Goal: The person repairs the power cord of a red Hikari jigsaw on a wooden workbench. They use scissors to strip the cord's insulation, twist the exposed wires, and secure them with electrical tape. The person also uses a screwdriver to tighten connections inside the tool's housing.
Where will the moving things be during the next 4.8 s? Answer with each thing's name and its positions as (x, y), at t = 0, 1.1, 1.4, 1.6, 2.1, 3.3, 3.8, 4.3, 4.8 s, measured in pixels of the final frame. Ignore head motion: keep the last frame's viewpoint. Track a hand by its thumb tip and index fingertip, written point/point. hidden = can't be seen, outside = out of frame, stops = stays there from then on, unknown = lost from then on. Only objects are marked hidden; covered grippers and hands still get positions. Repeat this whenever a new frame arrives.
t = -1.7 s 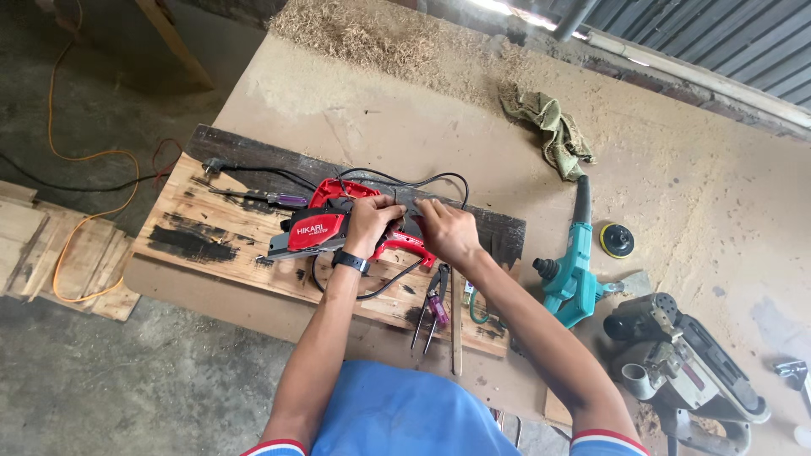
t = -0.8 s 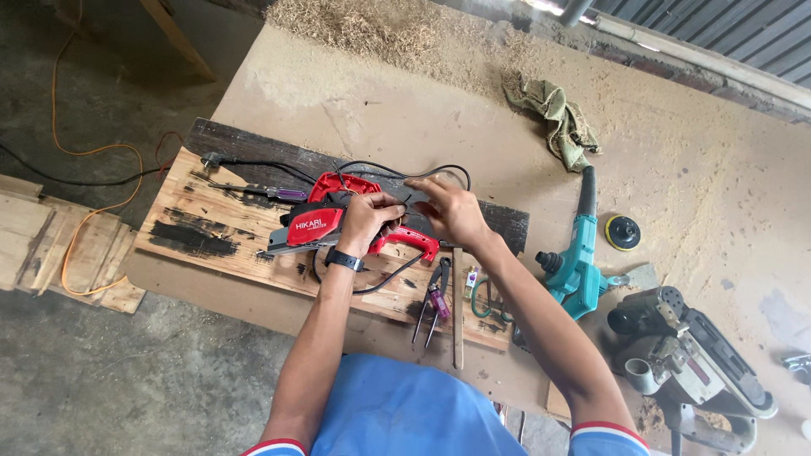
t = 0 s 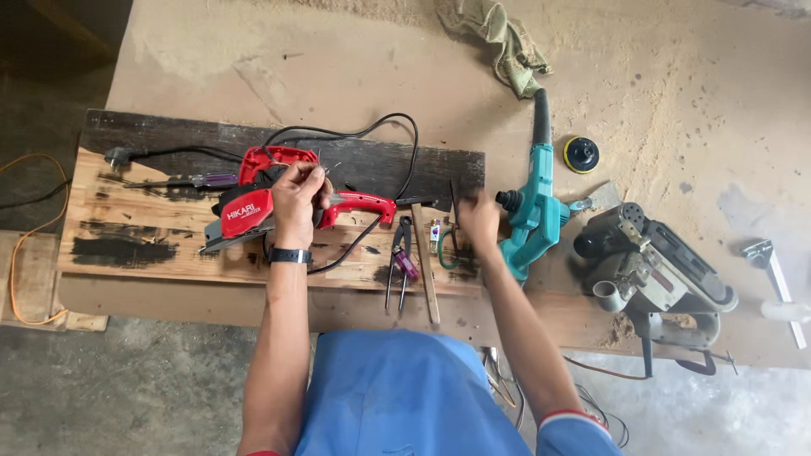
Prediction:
green-handled scissors: (456, 225) (433, 222) (366, 237) (360, 235) (350, 228) (353, 214) (350, 212) (358, 215) (358, 217)
left hand: (322, 170)/(322, 171) (317, 220)/(318, 218) (326, 220)/(327, 218) (328, 221)/(329, 219) (326, 217)/(329, 216) (334, 198)/(330, 202) (332, 198)/(330, 202) (335, 200)/(334, 202) (345, 202)/(344, 208)
right hand: (465, 200)/(474, 196) (444, 256)/(421, 236) (376, 279)/(369, 237) (374, 270)/(359, 230) (373, 254)/(345, 218) (356, 233)/(343, 218) (361, 222)/(335, 224) (375, 214)/(338, 212) (349, 237)/(354, 221)

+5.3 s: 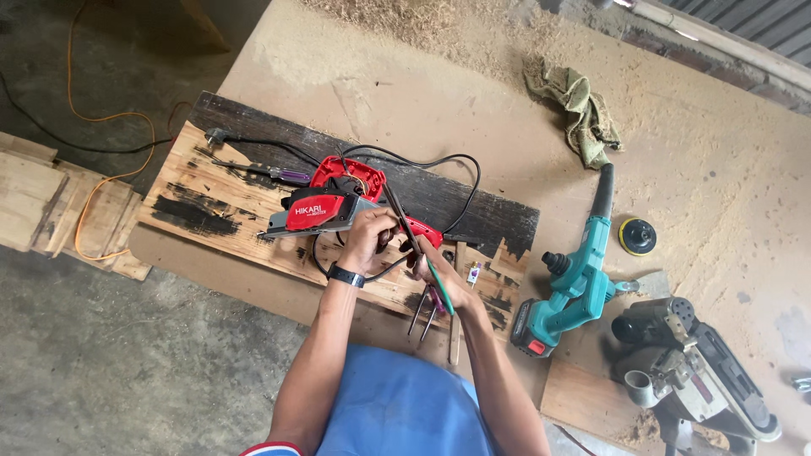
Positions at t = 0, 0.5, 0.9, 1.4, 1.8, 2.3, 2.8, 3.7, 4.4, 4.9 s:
green-handled scissors: (413, 241) (412, 240) (414, 241) (438, 233) (421, 241) (414, 239) (419, 234) (406, 222) (415, 220) (446, 207)
left hand: (398, 224)/(397, 229) (405, 223)/(407, 227) (398, 219)/(397, 223) (398, 225)/(397, 232) (404, 227)/(404, 227) (400, 221)/(402, 224) (396, 224)/(399, 225) (391, 198)/(392, 199) (420, 217)/(395, 202) (397, 194)/(393, 187)
right hand: (425, 264)/(408, 244) (416, 245)/(406, 254) (425, 242)/(397, 242) (444, 234)/(421, 237) (403, 267)/(419, 240) (414, 256)/(408, 259) (400, 257)/(422, 229) (395, 230)/(405, 227) (413, 213)/(407, 237) (441, 208)/(432, 221)

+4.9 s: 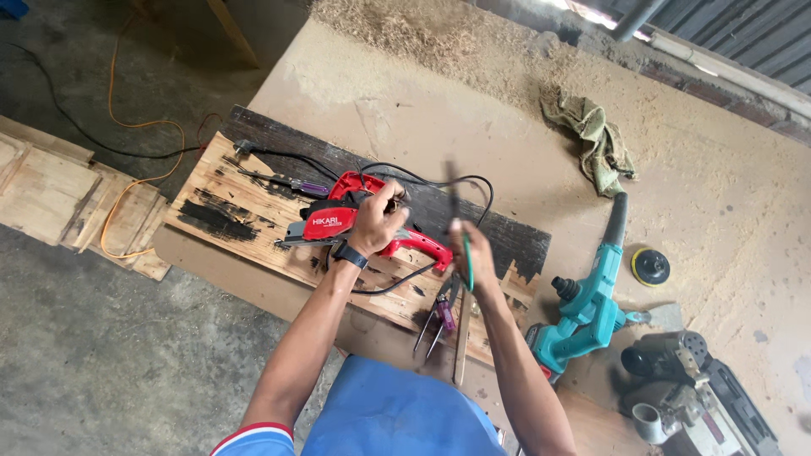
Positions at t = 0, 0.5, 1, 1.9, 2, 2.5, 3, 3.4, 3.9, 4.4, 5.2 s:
black power cord: (395, 285) (394, 287) (396, 290) (383, 287) stops
green-handled scissors: (457, 225) (509, 281) (491, 281) stops
purple lighter: (446, 315) (446, 315) (446, 315) (407, 240) (393, 217) (372, 191) stops
left hand: (410, 210)/(407, 203) (384, 184)/(392, 181) (362, 190)/(358, 185) (371, 174)/(369, 180) (373, 176)/(370, 183) (363, 173)/(359, 183) (356, 171)/(358, 183) stops
right hand: (452, 226)/(443, 238) (494, 294)/(528, 283) (476, 294)/(484, 299) (426, 219)/(403, 245) (410, 191)/(394, 227) (384, 174)/(376, 199) (382, 174)/(373, 200) (379, 172)/(375, 201) (377, 173)/(373, 196) (378, 173)/(372, 197) (384, 174)/(377, 187)

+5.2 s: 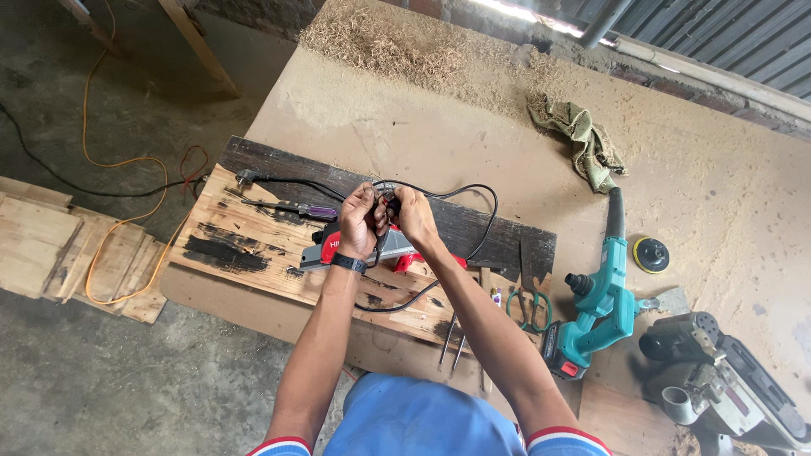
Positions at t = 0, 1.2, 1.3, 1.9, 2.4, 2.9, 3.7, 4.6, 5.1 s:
purple lighter: (393, 206) (422, 194) (420, 203) (440, 195) (425, 208) (432, 208) (426, 206) (422, 204) (419, 211)
left hand: (370, 186)/(375, 197) (390, 194)/(393, 205) (394, 200)/(395, 209) (384, 197)/(374, 209) (380, 182)/(389, 196) (410, 195)/(406, 191) (409, 195)/(404, 199) (407, 198)/(401, 200) (406, 204)/(401, 204)
right hand: (397, 191)/(390, 204) (400, 207)/(396, 196) (414, 215)/(407, 203) (422, 203)/(425, 209) (424, 193)/(418, 204) (428, 187)/(421, 209) (426, 190)/(419, 211) (423, 190)/(415, 212) (419, 195)/(412, 219)

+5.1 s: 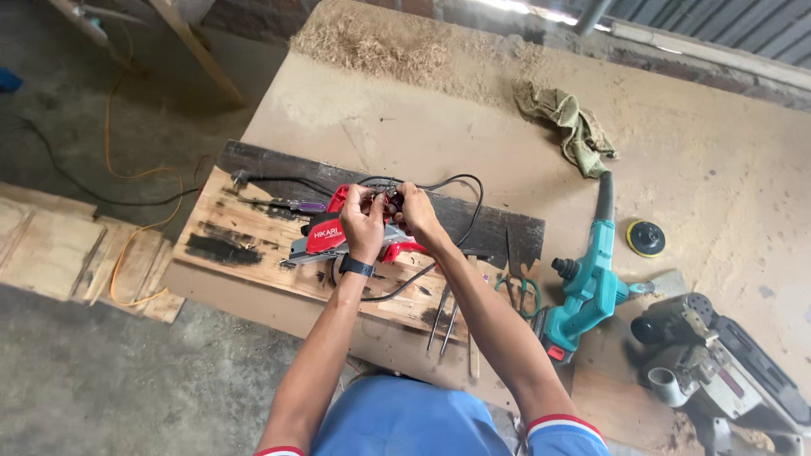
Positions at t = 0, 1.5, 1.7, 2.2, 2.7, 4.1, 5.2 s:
purple lighter: (397, 200) (401, 196) (400, 197) (400, 199) (400, 201) (421, 293) (421, 293)
left hand: (380, 193)/(375, 193) (385, 194)/(382, 195) (385, 194)/(381, 194) (385, 195)/(380, 195) (387, 197)/(383, 196) (405, 217)/(407, 219) (342, 200)/(341, 209)
right hand: (396, 185)/(391, 209) (400, 181)/(397, 206) (400, 181)/(397, 207) (399, 182)/(395, 207) (400, 185)/(396, 208) (406, 220)/(411, 227) (433, 193)/(439, 205)

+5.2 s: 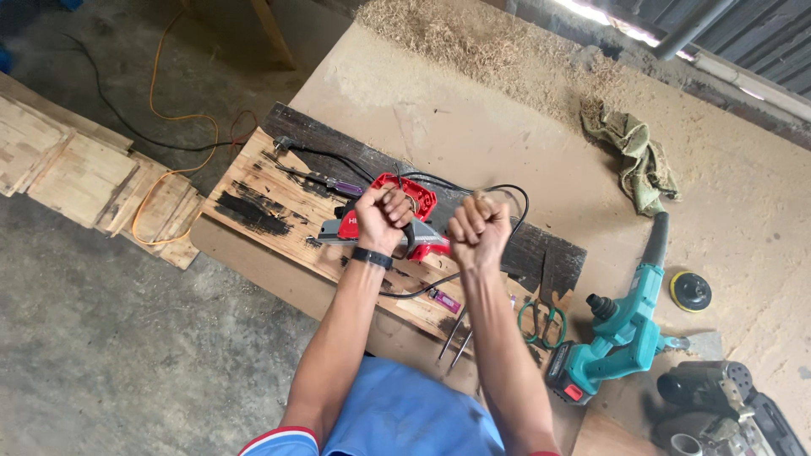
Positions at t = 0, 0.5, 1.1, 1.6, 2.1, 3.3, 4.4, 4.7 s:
black power cord: (419, 291) (427, 290) (433, 292) (427, 296) (401, 287) (413, 288) (421, 286) (421, 286)
left hand: (387, 190)/(384, 199) (438, 207)/(440, 204) (446, 223)/(451, 221) (446, 206)/(443, 200) (428, 199)/(429, 193) (407, 185)/(410, 182) (428, 202)/(424, 201) (421, 185)/(420, 182)
right hand: (485, 203)/(489, 216) (463, 238)/(470, 231) (456, 213)/(453, 210) (450, 202)/(450, 204) (433, 189)/(434, 190) (455, 243)/(477, 234) (431, 308)/(447, 290) (444, 303)/(451, 297)

